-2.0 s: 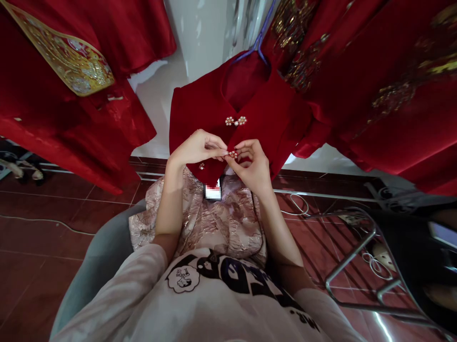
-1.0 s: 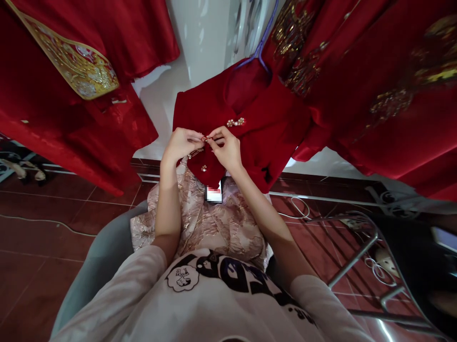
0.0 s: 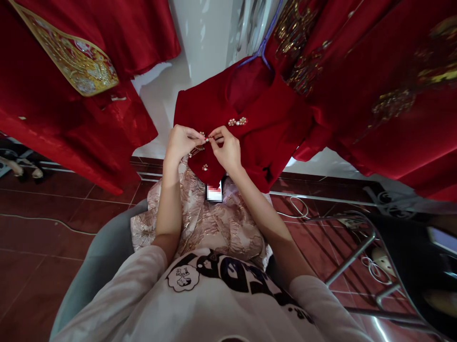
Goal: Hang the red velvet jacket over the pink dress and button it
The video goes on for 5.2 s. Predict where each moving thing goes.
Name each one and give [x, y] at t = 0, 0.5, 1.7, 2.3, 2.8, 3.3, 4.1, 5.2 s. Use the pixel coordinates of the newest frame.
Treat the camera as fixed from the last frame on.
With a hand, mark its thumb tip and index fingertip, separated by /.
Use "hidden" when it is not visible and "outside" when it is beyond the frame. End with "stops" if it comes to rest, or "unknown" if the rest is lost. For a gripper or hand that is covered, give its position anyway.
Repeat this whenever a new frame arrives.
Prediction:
left hand: [204, 141]/[206, 139] [205, 173]/[205, 169] [207, 177]/[206, 173] unknown
right hand: [211, 139]/[209, 138] [235, 162]/[230, 162] [213, 171]/[214, 170] [213, 170]/[214, 169] [213, 169]/[212, 170] [217, 166]/[217, 166] [214, 171]/[217, 167] [224, 167]/[230, 161]

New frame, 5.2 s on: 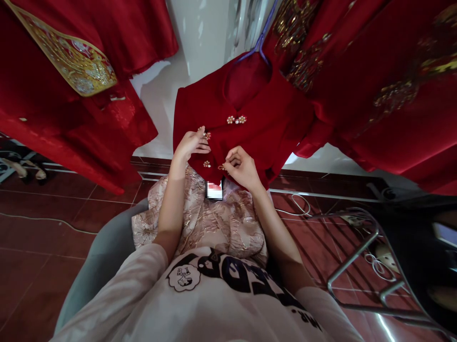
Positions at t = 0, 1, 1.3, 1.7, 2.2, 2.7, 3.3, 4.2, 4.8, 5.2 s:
red velvet jacket: [240, 119] [239, 118] [239, 118] [239, 118] [243, 118] [249, 117] [253, 114] [248, 92] [253, 96] [197, 133]
pink brocade dress: [212, 216] [212, 216] [212, 216] [212, 216] [212, 216] [212, 216] [212, 216] [212, 216] [215, 204] [214, 203]
left hand: [207, 127]/[209, 138] [211, 128]/[205, 140] [212, 134]/[205, 141] [209, 136]/[205, 145] [228, 133]/[235, 120] [237, 125]/[239, 124] [239, 121]/[236, 120] unknown
right hand: [224, 165]/[229, 159] [221, 167]/[226, 161] [220, 167]/[225, 162] [220, 167]/[225, 163] [218, 177]/[222, 171] [221, 178]/[223, 173] [221, 167]/[221, 165] [257, 111]/[273, 100] [282, 113]/[289, 120] [300, 108]/[289, 107]

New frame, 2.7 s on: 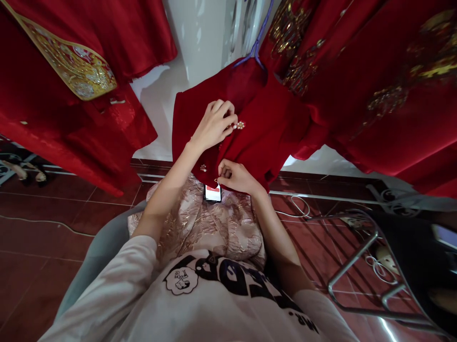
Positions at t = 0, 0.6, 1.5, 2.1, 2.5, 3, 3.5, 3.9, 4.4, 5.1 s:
red velvet jacket: [244, 122] [248, 118] [243, 97] [247, 101] [193, 137] stops
pink brocade dress: [211, 218] [211, 218] [211, 218] [213, 206] stops
right hand: [219, 180]/[221, 175] [219, 170]/[219, 168] [254, 114]/[270, 104] [279, 116]/[286, 123] [296, 112]/[285, 110] [309, 133]/[294, 133] [345, 144]/[349, 135] [385, 142]/[366, 137] [398, 144]/[376, 133] [415, 143]/[380, 133]

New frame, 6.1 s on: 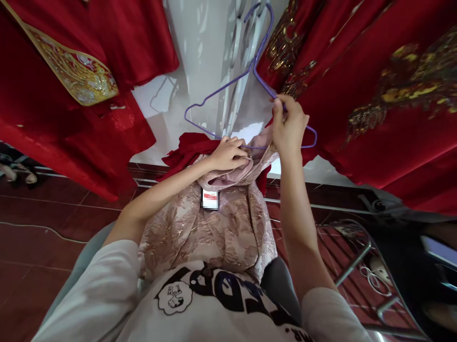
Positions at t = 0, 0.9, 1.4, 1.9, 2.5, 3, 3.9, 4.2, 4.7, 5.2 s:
red velvet jacket: [189, 149] [189, 149] [189, 149] [179, 156] [213, 130] [205, 130] [226, 115] [230, 117] [227, 117] [224, 124]
purple hanger: [252, 72] [257, 69] [252, 71] [254, 69] [254, 62] [250, 70] stops
left hand: [248, 159]/[244, 163] [189, 98]/[187, 95] [209, 134]/[211, 134] [179, 140]/[171, 144] [229, 68]/[228, 70] [213, 106]/[207, 107] [222, 107]/[217, 107] [224, 106]/[218, 106] [222, 111]/[214, 112] [221, 113]/[216, 116]
right hand: [278, 97]/[270, 98] [284, 94]/[271, 95] [266, 98]/[257, 103] [277, 96]/[265, 101] [278, 100]/[267, 100] [238, 126]/[240, 133] [324, 110]/[315, 98] [314, 118]/[306, 119] [296, 139]/[299, 130] [268, 137]/[268, 134]

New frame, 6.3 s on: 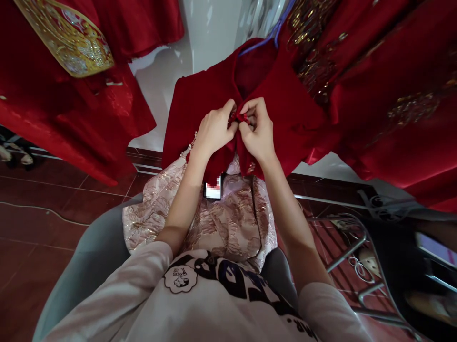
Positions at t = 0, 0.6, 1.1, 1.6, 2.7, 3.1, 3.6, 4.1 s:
left hand: [235, 121]/[235, 115] [236, 118]/[235, 106] [231, 120]/[228, 116] [231, 105]/[226, 107] [233, 120]/[233, 116] [238, 120]/[236, 114] [242, 117]/[236, 117] [238, 124]/[237, 120]
right hand: [233, 119]/[238, 112] [230, 117]/[239, 112] [238, 123]/[247, 119] [237, 122]/[242, 113] stops

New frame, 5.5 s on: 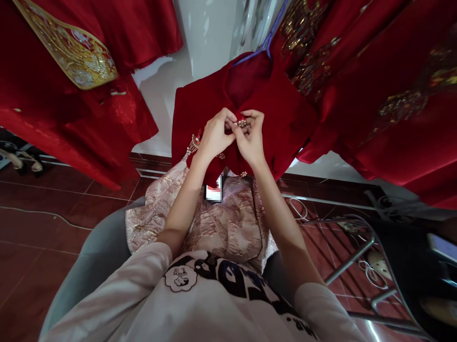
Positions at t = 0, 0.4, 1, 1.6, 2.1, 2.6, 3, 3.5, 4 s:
left hand: [242, 130]/[239, 121] [238, 126]/[236, 123] [218, 145]/[222, 115] [190, 112]/[195, 104] [208, 147]/[206, 144] [201, 144]/[201, 140] [189, 127]/[190, 126] unknown
right hand: [230, 123]/[237, 108] [227, 148]/[244, 125] [232, 129]/[241, 117] [232, 131]/[241, 120] [231, 149]/[236, 142] [238, 150]/[238, 142] [235, 144]/[248, 132] [234, 146]/[248, 141] [232, 150]/[241, 139]

